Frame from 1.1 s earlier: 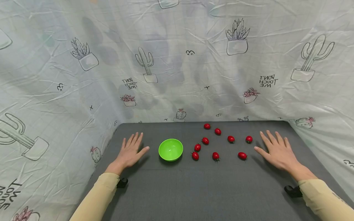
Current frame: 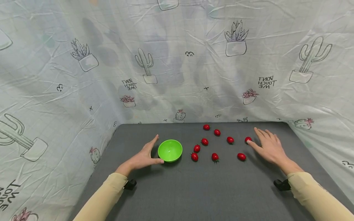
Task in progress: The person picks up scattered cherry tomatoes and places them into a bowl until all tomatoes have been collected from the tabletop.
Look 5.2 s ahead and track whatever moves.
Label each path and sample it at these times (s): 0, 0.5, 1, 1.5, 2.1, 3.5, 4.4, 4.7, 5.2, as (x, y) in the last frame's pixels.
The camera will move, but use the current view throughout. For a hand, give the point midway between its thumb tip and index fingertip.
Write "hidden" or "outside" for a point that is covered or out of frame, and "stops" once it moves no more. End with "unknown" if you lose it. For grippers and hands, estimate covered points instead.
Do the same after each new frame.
red cherry tomato: (248, 141) (248, 141) (248, 141) (248, 140) (248, 140) (225, 133) (194, 135) (187, 136) (178, 139)
right hand: (252, 136) (250, 138) (248, 141) (247, 141) (247, 141) (225, 134) (193, 136) (185, 137) (176, 141)

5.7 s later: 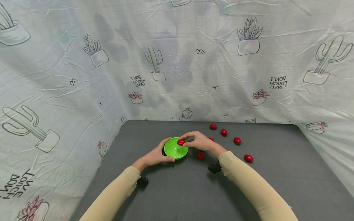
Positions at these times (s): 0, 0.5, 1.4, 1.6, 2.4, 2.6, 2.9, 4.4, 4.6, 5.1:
red cherry tomato: (181, 142) (177, 145) (178, 151) stops
right hand: (179, 143) (175, 147) (179, 143) (183, 141) (214, 134) (221, 135) (230, 139) (247, 158) stops

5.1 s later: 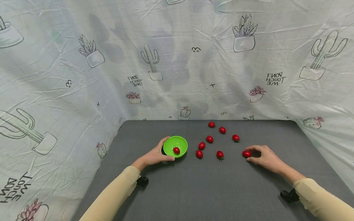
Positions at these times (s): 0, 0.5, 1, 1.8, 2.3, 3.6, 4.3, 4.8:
red cherry tomato: (247, 154) (245, 151) (235, 141) (206, 132) (194, 130) (178, 139) (176, 146) (176, 146)
right hand: (245, 155) (244, 152) (234, 142) (205, 133) (192, 132) (175, 141) (176, 141) (183, 137)

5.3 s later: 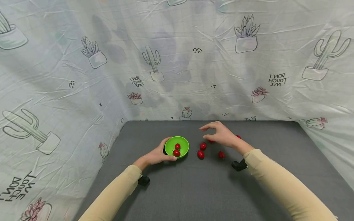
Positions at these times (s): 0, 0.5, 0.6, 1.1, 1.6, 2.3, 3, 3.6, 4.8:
red cherry tomato: (238, 137) (238, 137) (238, 137) (238, 137) (238, 137) (237, 139) (237, 138) (237, 138) (228, 134)
right hand: (201, 134) (221, 129) (224, 129) (235, 131) (237, 137) (236, 139) (237, 140) (237, 139) (227, 134)

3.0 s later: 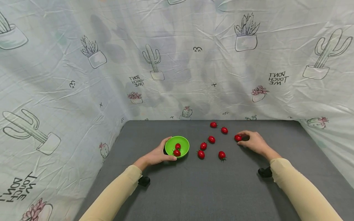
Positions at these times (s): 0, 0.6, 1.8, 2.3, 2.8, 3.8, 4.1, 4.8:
red cherry tomato: (238, 138) (238, 137) (228, 134) (215, 132) (204, 133) (187, 137) (184, 139) (183, 146)
right hand: (237, 139) (237, 138) (228, 134) (214, 133) (203, 134) (185, 138) (182, 139) (181, 141)

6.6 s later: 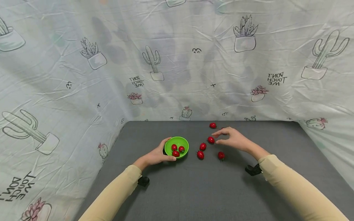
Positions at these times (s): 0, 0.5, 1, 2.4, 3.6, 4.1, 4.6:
red cherry tomato: (221, 155) (221, 155) (221, 155) (221, 155) (218, 147) (207, 139) (196, 135)
right hand: (213, 139) (219, 147) (221, 154) (220, 157) (217, 149) (205, 140) (194, 136)

